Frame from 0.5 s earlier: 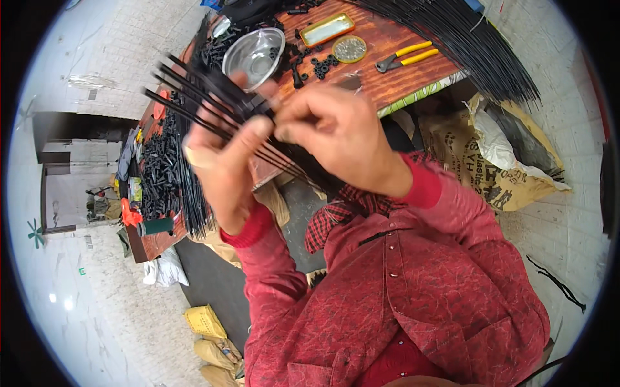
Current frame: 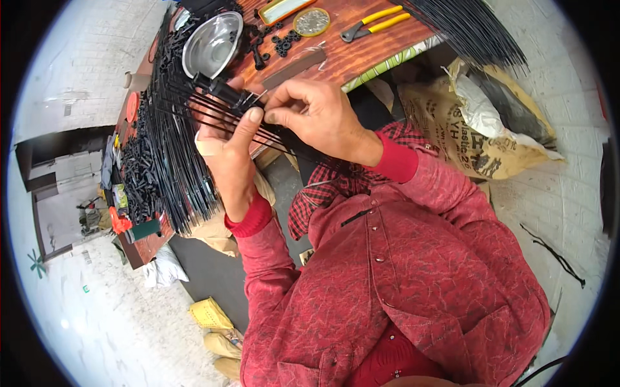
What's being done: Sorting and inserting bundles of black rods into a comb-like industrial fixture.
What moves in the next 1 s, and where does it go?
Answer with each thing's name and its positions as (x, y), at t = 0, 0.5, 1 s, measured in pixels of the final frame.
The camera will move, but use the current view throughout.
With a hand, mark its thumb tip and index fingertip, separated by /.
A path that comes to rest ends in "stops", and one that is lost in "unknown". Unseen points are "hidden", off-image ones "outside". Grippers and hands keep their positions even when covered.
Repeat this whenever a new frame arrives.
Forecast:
bundle of black rods with plastic hub: (242, 108) (234, 138) (235, 164)
left hand: (255, 106)/(233, 80) (248, 135)/(229, 116) (246, 157)/(229, 138)
right hand: (267, 115)/(273, 107) (258, 141)/(263, 137) (259, 162)/(265, 158)

